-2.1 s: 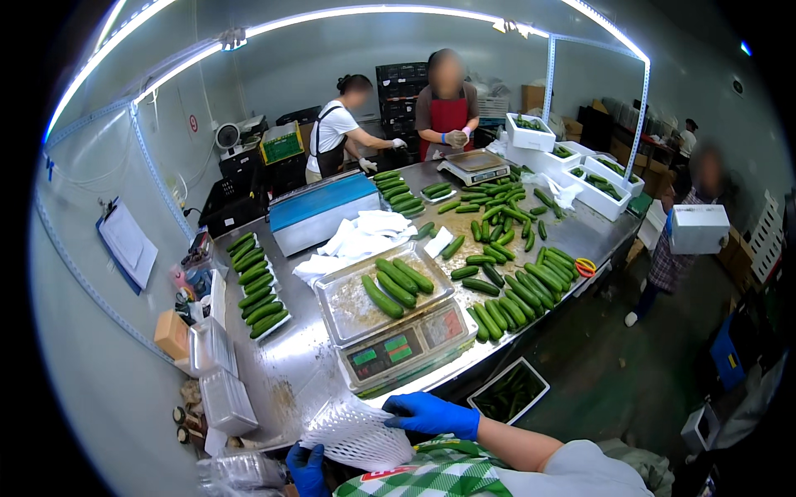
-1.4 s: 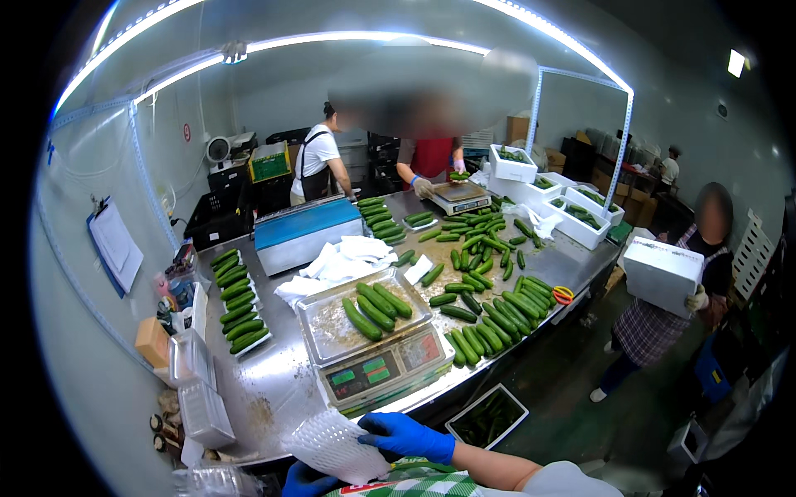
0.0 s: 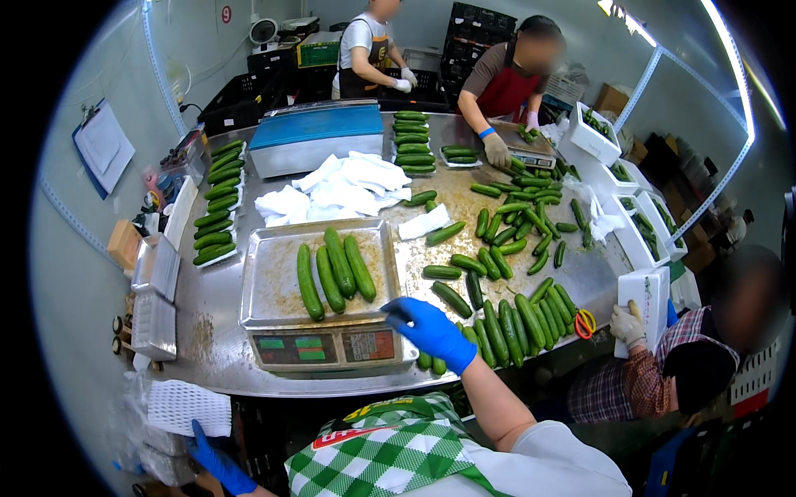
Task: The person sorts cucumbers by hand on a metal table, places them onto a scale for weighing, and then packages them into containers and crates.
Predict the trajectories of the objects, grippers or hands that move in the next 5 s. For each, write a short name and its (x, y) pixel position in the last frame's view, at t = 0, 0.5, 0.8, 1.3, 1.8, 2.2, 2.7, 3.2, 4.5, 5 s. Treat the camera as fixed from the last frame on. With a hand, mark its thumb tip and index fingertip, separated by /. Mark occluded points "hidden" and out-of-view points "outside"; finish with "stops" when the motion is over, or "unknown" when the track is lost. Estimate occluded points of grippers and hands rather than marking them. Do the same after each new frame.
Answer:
white foam net on clear tray: (189, 409) (185, 363) (188, 337) (182, 346) (179, 354) (169, 353) (159, 362) (160, 365) (164, 392) (172, 381)
green cucumber: (340, 261) (340, 261) (340, 261) (340, 261) (340, 261) (340, 261) (340, 261) (328, 259) (441, 287) hidden
green cucumber: (493, 227) (493, 227) (493, 227) (496, 231) (409, 233) (370, 259) (372, 257) (372, 257) (372, 257) (367, 253)
left hand: (192, 421)/(186, 412) (189, 377)/(181, 373) (189, 345)/(181, 344) (185, 359)/(178, 353) (181, 368)/(176, 362) (173, 368)/(168, 357) (162, 375)/(157, 367) (164, 377)/(159, 368) (170, 406)/(163, 395) (176, 392)/(168, 385)
right hand: (389, 321)/(388, 311) (458, 293)/(462, 285) (470, 256)/(475, 236) (490, 239)/(493, 231) (437, 249)/(429, 236) (373, 294)/(367, 264) (357, 273)/(345, 248) (337, 286)/(334, 255) (446, 292)/(450, 274) (356, 278)/(361, 244)

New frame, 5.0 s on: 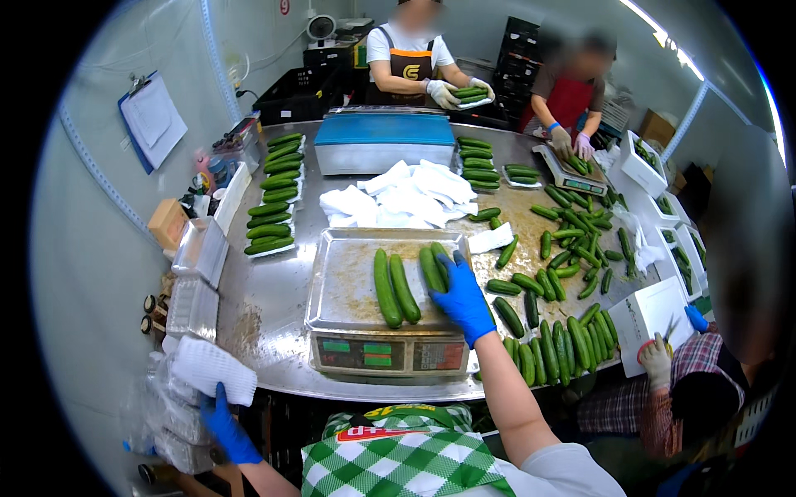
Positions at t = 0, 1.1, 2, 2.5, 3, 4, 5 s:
white foam net on clear tray: (214, 370) (274, 327) (263, 312) (276, 318) (271, 312) (261, 316) (253, 307)
long green cucumber: (386, 288) (386, 288) (386, 288) (386, 288) (377, 278) (257, 310) (251, 296)
slim green cucumber: (404, 288) (404, 288) (404, 288) (404, 288) (395, 277) (267, 300) (258, 289)
green cucumber: (432, 272) (466, 259) (287, 334) (283, 337) (290, 343) (290, 343) (268, 331)
green cucumber: (444, 265) (459, 245) (281, 317) (283, 320) (286, 326) (286, 326) hidden
left hand: (218, 383)/(209, 373) (279, 348)/(284, 333) (271, 344)/(275, 333) (275, 344)/(276, 337) (268, 344)/(275, 329) (266, 346)/(269, 336) (253, 329)/(256, 317)
right hand: (434, 290)/(443, 257) (434, 278)/(442, 244) (278, 320)/(266, 306) (279, 331)/(271, 306) (358, 291)/(371, 258) (274, 332)/(259, 298) (276, 322)/(262, 304)

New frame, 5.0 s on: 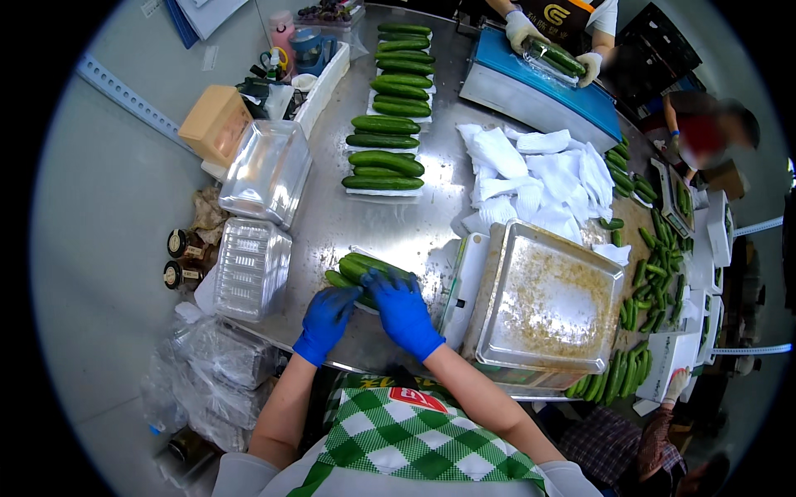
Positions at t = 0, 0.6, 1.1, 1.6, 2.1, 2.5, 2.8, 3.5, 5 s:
white foam net on clear tray: (369, 293) (371, 264) (377, 218) stops
long green cucumber: (364, 273) (372, 247) (379, 202) (382, 206) (382, 206) hidden hidden hidden hidden
slim green cucumber: (379, 267) (377, 237) (383, 192) (385, 197) (385, 197) hidden hidden hidden hidden
green cucumber: (350, 287) (365, 266) (372, 221) (377, 222) (377, 222) hidden hidden hidden hidden
left hand: (349, 305)/(357, 291) (386, 284)/(399, 241) (393, 241)/(400, 194) (400, 302)/(405, 271) (388, 285)/(377, 255) (472, 275)/(469, 242) (531, 286)/(542, 249) (527, 291)/(534, 270) (549, 302)/(541, 284)
right hand: (386, 301)/(370, 276) (546, 322)/(555, 301) (543, 329)/(549, 311) (537, 327)/(547, 308) (523, 333)/(530, 309) (553, 359)/(564, 334) (618, 360)/(630, 347) (628, 329)/(635, 318) (634, 259)/(636, 257)

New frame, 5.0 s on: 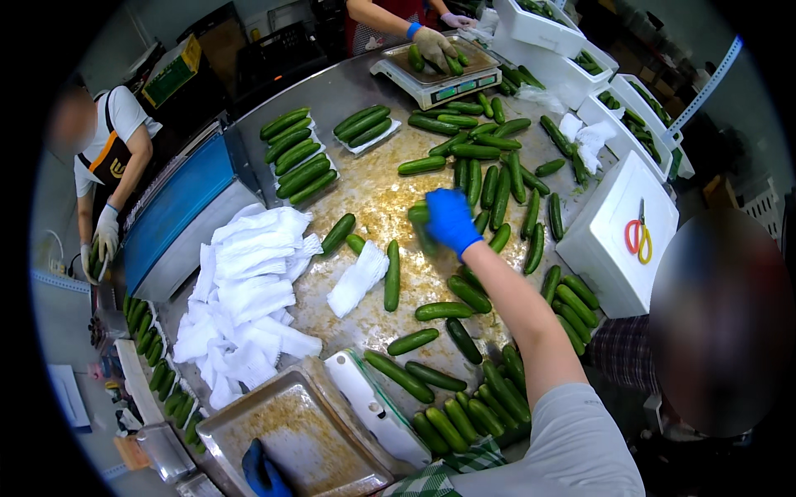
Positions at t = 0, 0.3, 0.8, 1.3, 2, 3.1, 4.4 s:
green cucumber: (425, 234) (292, 441) (286, 462) (275, 462) (284, 472) (274, 467) (274, 467)
green cucumber: (435, 216) (317, 462) (307, 470) (307, 470) (307, 470) (314, 481) (301, 483)
curved green cucumber: hidden hidden hidden hidden (459, 168) (282, 422) (289, 427)
thick green cucumber: hidden hidden hidden hidden (455, 180) (329, 463) (317, 465)
left hand: (267, 460)/(256, 446) (266, 458)/(257, 441) (267, 457)/(256, 441) (274, 472)/(258, 456) (269, 468)/(259, 452) outside/(248, 491) (267, 488)/(265, 477)
right hand: (427, 216)/(428, 208) (295, 461)/(287, 459) (319, 429)/(275, 412) (475, 144)/(469, 130) (461, 187)/(459, 170) (326, 465)/(316, 460) (308, 459)/(295, 461)

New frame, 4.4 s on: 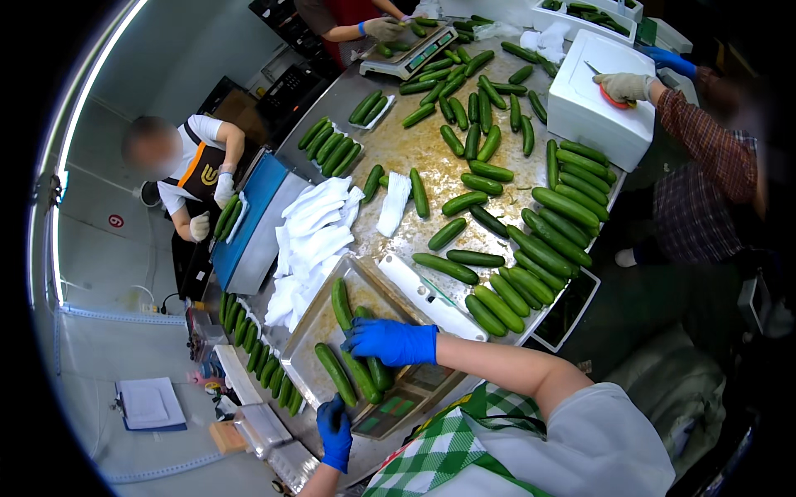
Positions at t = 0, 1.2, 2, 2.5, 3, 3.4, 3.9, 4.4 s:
white foam net: (394, 204) (393, 202) (414, 182) (339, 391) (328, 436) (374, 427) (374, 436) (378, 435)
clear plastic tray: hidden hidden hidden hidden (280, 476) (280, 476) (302, 461) (302, 462)
left hand: (343, 415)/(341, 402) (331, 416)/(326, 403) (313, 431)/(306, 421) (313, 445)/(294, 417) (298, 453)/(292, 449) (298, 465)/(293, 458) (297, 458)/(295, 457) (296, 457)/(294, 456)
right hand: (370, 353)/(357, 355) (401, 227)/(383, 221) (402, 202)/(399, 186) (315, 419)/(306, 393) (317, 437)/(318, 424) (362, 441)/(364, 424) (364, 449)/(367, 435) (367, 447)/(371, 434)

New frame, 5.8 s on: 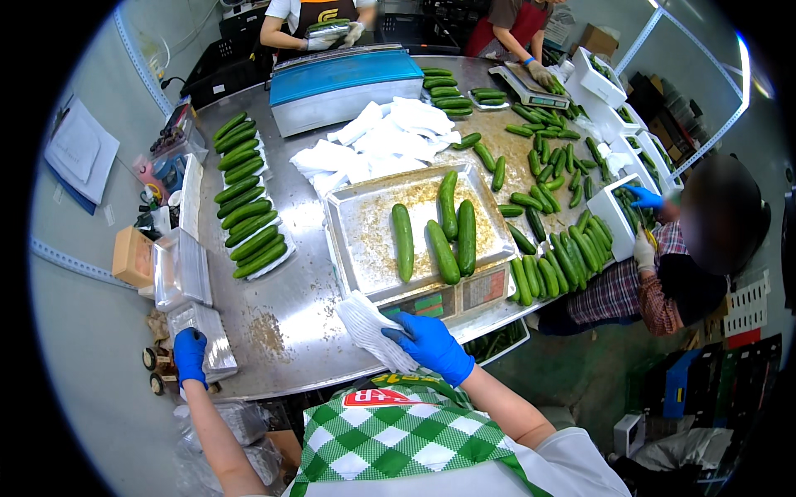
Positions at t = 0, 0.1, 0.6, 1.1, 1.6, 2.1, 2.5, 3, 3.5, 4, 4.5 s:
green cucumber: (403, 242) (403, 242) (403, 242) (403, 242) (403, 242) (397, 242) (393, 234) (399, 233) (300, 344) (300, 355) (304, 349)
green cucumber: (443, 252) (443, 252) (443, 252) (443, 252) (437, 247) (420, 231) (416, 224) (421, 223) (302, 326) (302, 340) (305, 336)
white foam net: (376, 332) (377, 331) (372, 331) (341, 345) (271, 323) (265, 321) (292, 335) (298, 335) (299, 346) (309, 358) (308, 345)
clear plastic tray: (203, 344) (203, 343) (273, 341) (320, 355) (301, 343) (301, 343) (297, 345) (301, 341) (302, 351) (305, 351) (309, 351)
left hand: (200, 334)/(197, 335) (200, 333)/(196, 335) (271, 348)/(270, 343) (326, 360)/(323, 340) (267, 342)/(258, 326) (262, 346)/(254, 333) (295, 351)/(292, 334) (308, 351)/(306, 336) (312, 365)/(314, 350) (319, 375)/(318, 361) (322, 367)/(318, 359)
right hand: (387, 333)/(389, 324) (387, 332)/(390, 323) (381, 333)/(382, 322) (352, 343)/(348, 329) (438, 273)/(445, 239) (413, 255)/(426, 221) (398, 258)/(408, 215) (404, 258)/(408, 215) (328, 356)/(291, 328) (306, 357)/(285, 343) (455, 239)/(465, 209)

